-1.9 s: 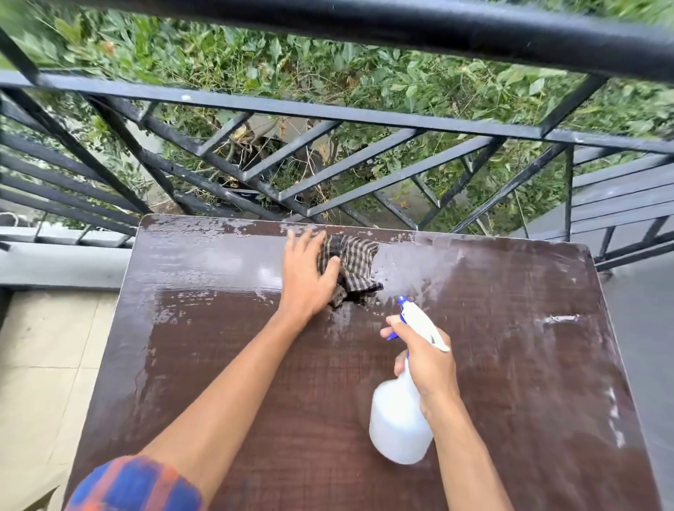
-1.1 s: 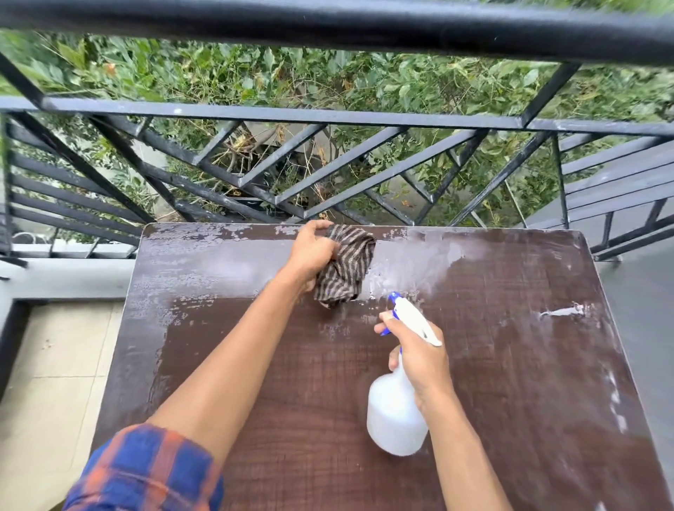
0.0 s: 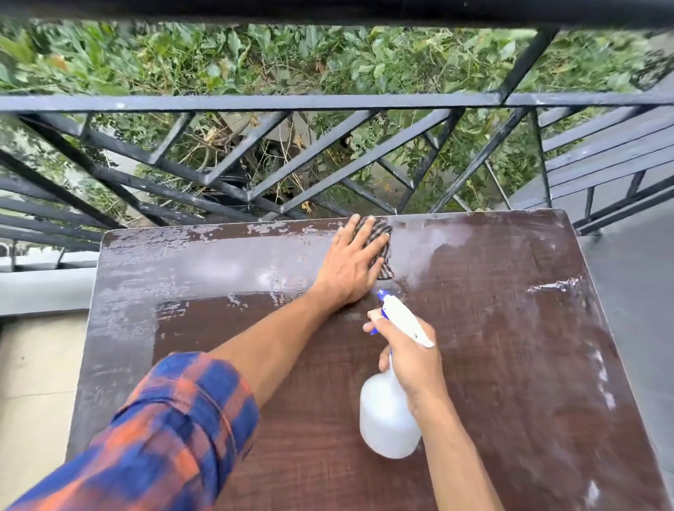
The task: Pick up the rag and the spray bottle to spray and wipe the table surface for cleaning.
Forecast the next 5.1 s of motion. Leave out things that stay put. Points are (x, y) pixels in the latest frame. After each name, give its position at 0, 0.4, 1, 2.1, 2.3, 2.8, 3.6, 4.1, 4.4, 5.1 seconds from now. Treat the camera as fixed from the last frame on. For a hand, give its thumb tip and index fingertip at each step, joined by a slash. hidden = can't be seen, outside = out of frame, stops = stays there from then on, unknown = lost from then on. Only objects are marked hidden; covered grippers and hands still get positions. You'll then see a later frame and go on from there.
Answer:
dark checked rag: (369, 248) (182, 237) (149, 287) (107, 364) (98, 404) (265, 488) outside outside outside outside
white spray bottle with blue nozzle: (393, 386) (331, 375) (289, 412) outside outside outside outside outside outside outside
left hand: (379, 261)/(380, 241) (189, 240)/(184, 224) (168, 290)/(150, 272) (122, 376)/(114, 346) (109, 416)/(95, 388) outside/(279, 470) outside outside outside outside
right hand: (377, 323)/(374, 325) (309, 311)/(305, 321) (255, 348)/(257, 357) (267, 434)/(262, 446) (245, 475)/(243, 486) outside outside outside outside outside

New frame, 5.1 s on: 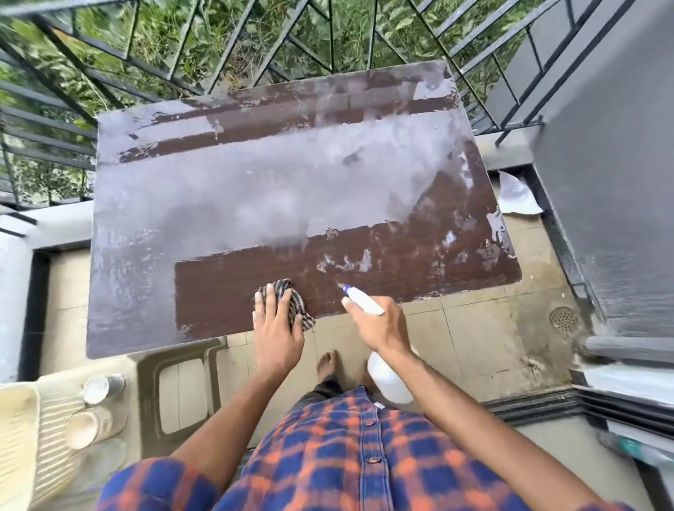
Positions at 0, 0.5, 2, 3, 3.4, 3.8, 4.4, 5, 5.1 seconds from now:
dark checked rag: (285, 305) (287, 304) (288, 302) (291, 302) (294, 303) (299, 287) (441, 245) (523, 255) (525, 264)
white spray bottle with blue nozzle: (383, 354) (407, 351) (473, 378) (432, 345) (405, 351) (396, 341) (509, 326) (565, 345) (560, 349)
left hand: (295, 317)/(286, 294) (295, 318)/(290, 294) (299, 317)/(291, 294) (303, 316)/(291, 287) (299, 312)/(285, 284) (302, 289)/(288, 267) (447, 251)/(435, 226) (529, 280)/(527, 260) (521, 289)/(530, 265)
right hand: (347, 298)/(364, 325) (377, 284)/(387, 314) (474, 310)/(470, 331) (426, 275)/(420, 302) (381, 284)/(385, 312) (367, 277)/(377, 303) (481, 269)/(484, 293) (553, 285)/(542, 305) (547, 292)/(538, 310)

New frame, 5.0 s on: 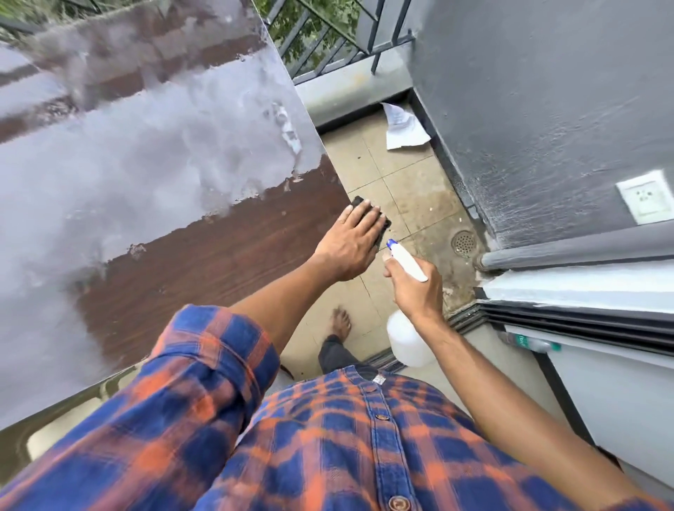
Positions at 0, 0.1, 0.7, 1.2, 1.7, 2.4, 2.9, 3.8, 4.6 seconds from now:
dark checked rag: (369, 219) (371, 229) (233, 296) (132, 348) (230, 297) (94, 344) (83, 327) (198, 236) (229, 190)
white spray bottle with blue nozzle: (409, 314) (405, 319) (321, 345) (287, 354) (316, 333) (302, 335) (284, 342) (337, 279) (318, 232)
left hand: (376, 246)/(376, 221) (371, 258)/(378, 228) (229, 325)/(234, 288) (135, 375)/(121, 339) (237, 332)/(230, 287) (96, 365)/(78, 335) (103, 330)/(72, 317) (206, 245)/(185, 222) (243, 198)/(222, 175)
right hand: (388, 254)/(389, 273) (385, 262)/(386, 279) (290, 291)/(297, 310) (243, 308)/(265, 320) (275, 285)/(293, 299) (258, 292)/(278, 304) (232, 301)/(251, 312) (291, 235)/(295, 247) (282, 185)/(281, 195)

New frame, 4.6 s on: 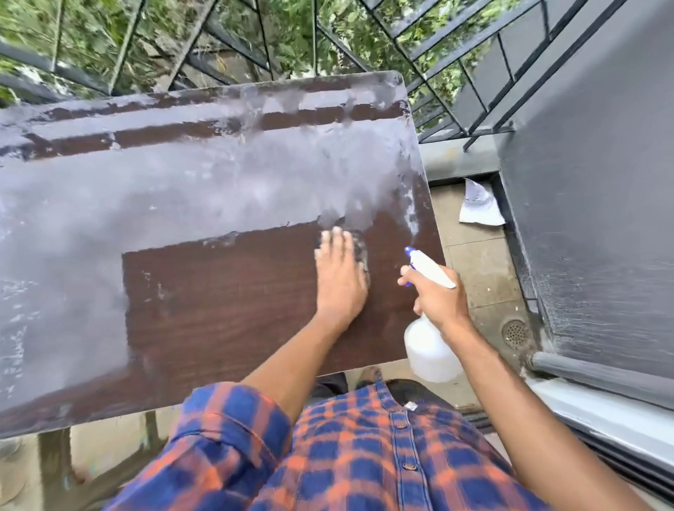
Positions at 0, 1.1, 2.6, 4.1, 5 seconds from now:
dark checked rag: (347, 253) (430, 218) (251, 205) (263, 168) (218, 103)
white spray bottle with blue nozzle: (431, 326) (481, 295) (434, 280) (462, 226) (367, 198)
left hand: (357, 264)/(343, 237) (432, 234)/(429, 207) (263, 209)/(232, 201) (267, 173)/(242, 159) (225, 103)/(198, 84)
right hand: (405, 269)/(403, 280) (455, 242)/(460, 252) (398, 233)/(412, 248) (424, 181)/(432, 198) (321, 151)/(335, 169)

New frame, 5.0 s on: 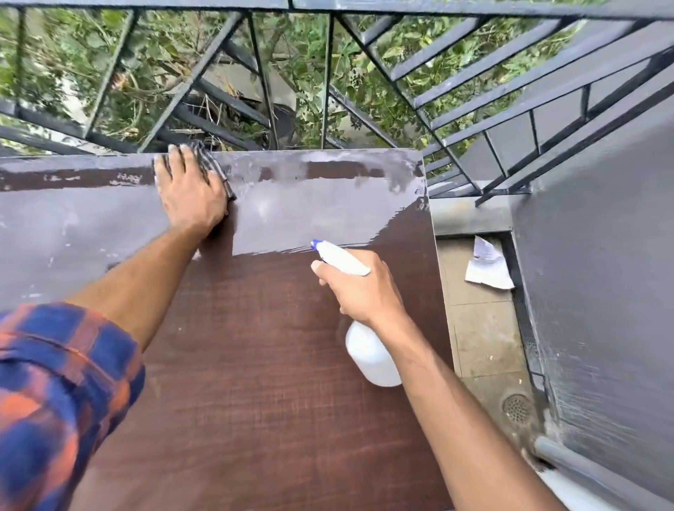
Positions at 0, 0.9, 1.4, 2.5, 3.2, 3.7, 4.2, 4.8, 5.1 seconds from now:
dark checked rag: (202, 171) (436, 195) (320, 188) (412, 268) (421, 158) (429, 210) (436, 269) (124, 283) (99, 329)
white spray bottle with blue nozzle: (369, 327) (484, 361) (431, 361) (458, 405) (516, 351) (531, 360) (494, 396) (302, 416) (272, 449)
left hand: (209, 173)/(180, 148) (440, 214)/(438, 187) (322, 196)/(318, 169) (420, 301)/(416, 260) (429, 167)/(412, 145) (439, 228)/(429, 200) (431, 312)/(433, 267) (129, 296)/(107, 271) (110, 340)/(70, 328)
right hand: (316, 263)/(333, 279) (457, 288)/(456, 306) (395, 289)/(394, 303) (423, 325)/(423, 347) (485, 285)/(487, 302) (504, 289)/(493, 298) (447, 323)/(443, 332) (239, 353)/(268, 358) (205, 387)/(238, 386)

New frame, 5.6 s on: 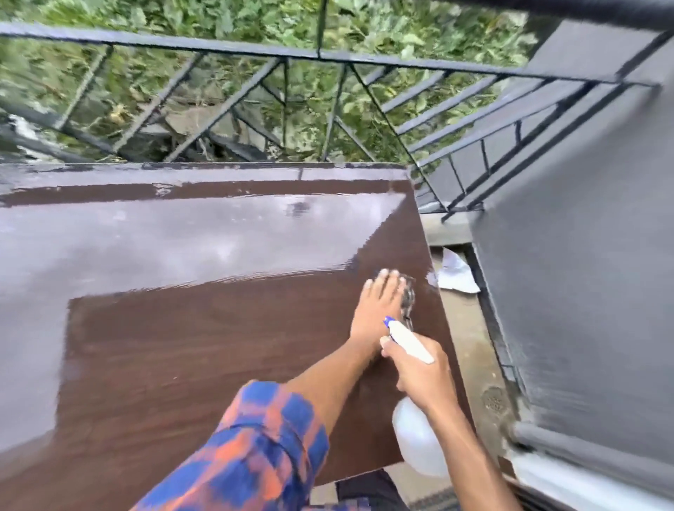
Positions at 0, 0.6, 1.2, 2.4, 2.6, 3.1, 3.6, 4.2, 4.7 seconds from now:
dark checked rag: (399, 296) (363, 334) (165, 417) (464, 417) (443, 428) (262, 464) (197, 430) (282, 464) (326, 362)
white spray bottle with blue nozzle: (419, 408) (426, 430) (420, 474) outside outside (396, 510) outside outside outside
left hand: (394, 309)/(396, 283) (355, 347)/(359, 315) (180, 427)/(140, 422) (466, 461)/(469, 431) (442, 471)/(455, 444) (262, 487)/(258, 445) (209, 446)/(184, 417) (268, 487)/(286, 447) (330, 380)/(316, 348)
right hand: (385, 340)/(386, 351) (387, 367)/(392, 381) (367, 422)/(377, 426) (492, 449)/(492, 461) (469, 443)/(466, 452) (353, 448)/(365, 465) (321, 461)/(333, 480) (352, 471)/(357, 474) (420, 446)/(417, 452)

